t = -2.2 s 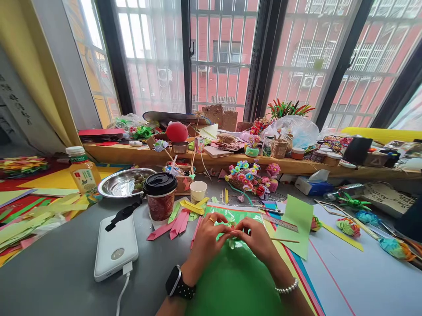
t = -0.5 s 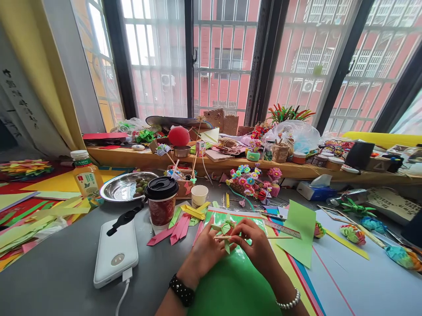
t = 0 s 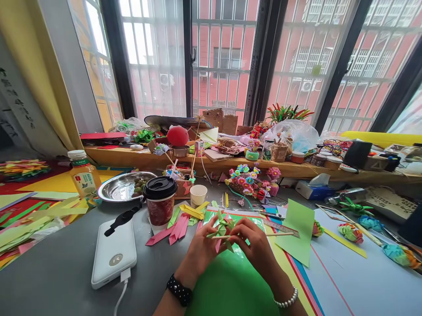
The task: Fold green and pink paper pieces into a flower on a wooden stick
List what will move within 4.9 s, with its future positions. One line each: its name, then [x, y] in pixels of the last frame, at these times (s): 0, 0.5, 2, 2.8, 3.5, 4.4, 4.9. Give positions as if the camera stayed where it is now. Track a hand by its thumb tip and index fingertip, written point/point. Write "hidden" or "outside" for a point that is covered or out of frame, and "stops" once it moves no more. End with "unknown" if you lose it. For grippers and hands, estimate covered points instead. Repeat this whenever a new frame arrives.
thin wooden stick: [253, 235] [253, 235] [254, 234] [253, 234] [254, 235] [245, 238] [251, 225]
left hand: [219, 231]/[222, 214] [222, 224]/[224, 217] [223, 225]/[227, 216] [223, 226]/[226, 221] [223, 226]/[226, 220] [226, 231]/[230, 222] [219, 227]/[226, 218]
right hand: [231, 234]/[230, 239] [230, 234]/[232, 238] [232, 235]/[229, 235] [232, 235]/[230, 238] [231, 236]/[229, 239] [234, 235]/[234, 240] [244, 226]/[243, 220]

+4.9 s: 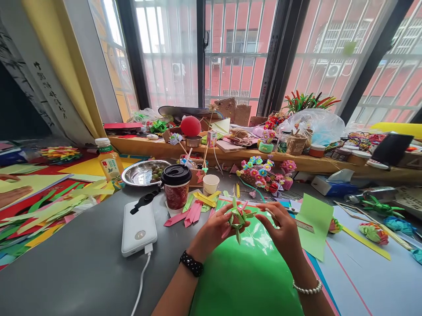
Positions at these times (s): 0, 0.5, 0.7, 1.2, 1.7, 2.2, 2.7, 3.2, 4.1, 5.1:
green and pink paper flower: [237, 218] [238, 210] [240, 208] [237, 205] [240, 207] [245, 223] [243, 225] [244, 222] [248, 235] [249, 244]
thin wooden stick: [264, 215] [264, 217] [266, 217] [263, 219] [264, 222] [270, 227] [269, 229] [269, 231] [262, 227] [262, 232]
left hand: [231, 214]/[238, 206] [233, 218]/[234, 200] [234, 223]/[233, 194] [228, 209]/[228, 195] [242, 217]/[233, 202] [254, 235]/[245, 214] [242, 225]/[244, 224] [240, 222]/[244, 217] [246, 226]/[243, 226] [250, 234]/[245, 230]
right hand: [257, 215]/[255, 210] [257, 214]/[257, 217] [258, 212]/[258, 217] [254, 214]/[255, 220] [257, 213]/[257, 222] [256, 215]/[256, 222] [251, 216]/[252, 225] [251, 220]/[250, 226] [248, 222]/[245, 224] [245, 228]/[251, 231]

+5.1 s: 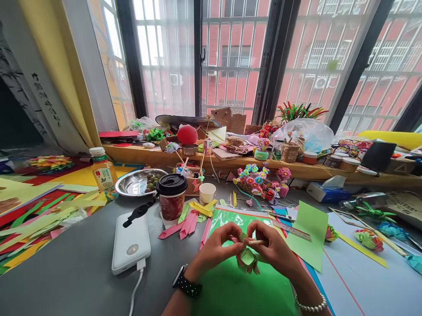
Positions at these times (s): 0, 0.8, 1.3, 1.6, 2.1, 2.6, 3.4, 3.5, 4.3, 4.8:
green and pink paper flower: [247, 255] [246, 245] [247, 256] [246, 258] [247, 254] [245, 251] stops
left hand: [248, 245]/[242, 241] [242, 244]/[243, 241] [245, 246]/[243, 243] [244, 246]/[242, 242] [244, 243]/[241, 240] [243, 241]/[243, 239] [243, 239]/[242, 239] [242, 239]/[241, 239] [241, 238]/[240, 240] [239, 235]/[239, 238]

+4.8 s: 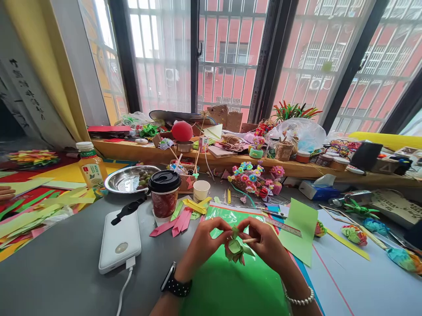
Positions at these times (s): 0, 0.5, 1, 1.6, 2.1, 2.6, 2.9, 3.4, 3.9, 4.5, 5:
green and pink paper flower: [235, 247] [236, 246] [234, 244] [235, 242] [236, 242] [236, 242] [235, 234] [234, 235] [233, 239] [232, 240] [231, 242]
left hand: [232, 231]/[231, 234] [234, 237]/[232, 232] [234, 236]/[232, 233] [236, 234]/[231, 231] [234, 231]/[230, 232] [235, 230]/[230, 230] [237, 230]/[235, 224] [239, 241]/[239, 228] [242, 246]/[242, 233] [243, 245]/[242, 237] [225, 217]/[238, 231]
right hand: [238, 234]/[238, 234] [237, 235]/[238, 235] [239, 238]/[237, 236] [239, 236]/[238, 234] [242, 236]/[237, 233] [242, 234]/[237, 234] [244, 228]/[242, 228] [243, 230]/[237, 221] [240, 232]/[236, 231] stops

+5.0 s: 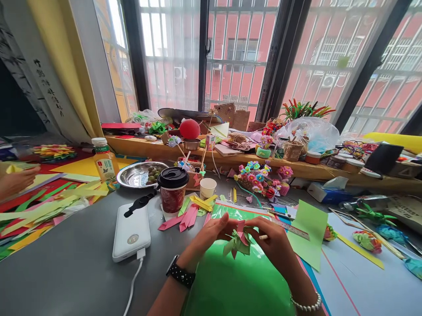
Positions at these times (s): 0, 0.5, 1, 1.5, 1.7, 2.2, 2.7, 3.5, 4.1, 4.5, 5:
green and pink paper flower: [238, 241] [240, 237] [239, 221] [237, 216] [238, 215] [239, 219] [242, 218] [246, 220] [246, 216] [241, 219] [239, 217]
thin wooden stick: [264, 236] [260, 235] [261, 230] [260, 233] [260, 232] [261, 230] [258, 228] [264, 229] [268, 240] [265, 237] [265, 236]
left hand: [232, 216]/[245, 230] [241, 232]/[239, 226] [235, 226]/[242, 228] [233, 227]/[242, 228] [235, 227]/[243, 226] [236, 228]/[244, 229] [236, 228]/[242, 228] [239, 234]/[248, 232] [239, 221]/[238, 215] [245, 231]/[235, 205] [247, 233]/[241, 214]
right hand: [248, 229]/[241, 228] [247, 230]/[244, 231] [248, 227]/[245, 225] [246, 229]/[244, 227] [247, 228]/[244, 227] [248, 226]/[244, 223] [249, 224]/[245, 219] [257, 222]/[253, 218] [257, 222]/[253, 223] [250, 225]/[248, 223] [249, 223]/[247, 224]

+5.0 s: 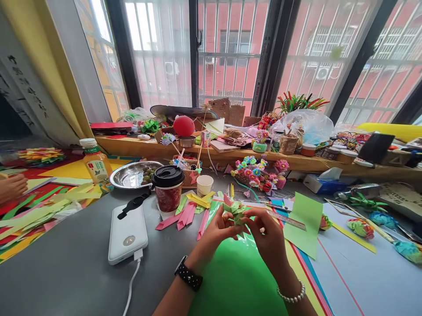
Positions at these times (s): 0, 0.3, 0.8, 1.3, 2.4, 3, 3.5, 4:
thin wooden stick: [262, 230] [263, 230] [264, 228] [266, 230] [260, 225] [272, 219] [270, 231] [269, 229]
left hand: [245, 228]/[238, 209] [241, 226]/[237, 210] [237, 222]/[236, 209] [238, 227]/[240, 214] [240, 229]/[238, 215] [234, 222]/[236, 212] [239, 225]/[240, 215] [240, 226]/[241, 214]
right hand: [246, 219]/[245, 219] [247, 219]/[246, 218] [245, 222]/[246, 222] [247, 222]/[247, 225] [245, 223]/[245, 227] [260, 214]/[252, 207] [247, 224]/[245, 222] [247, 223]/[245, 221]

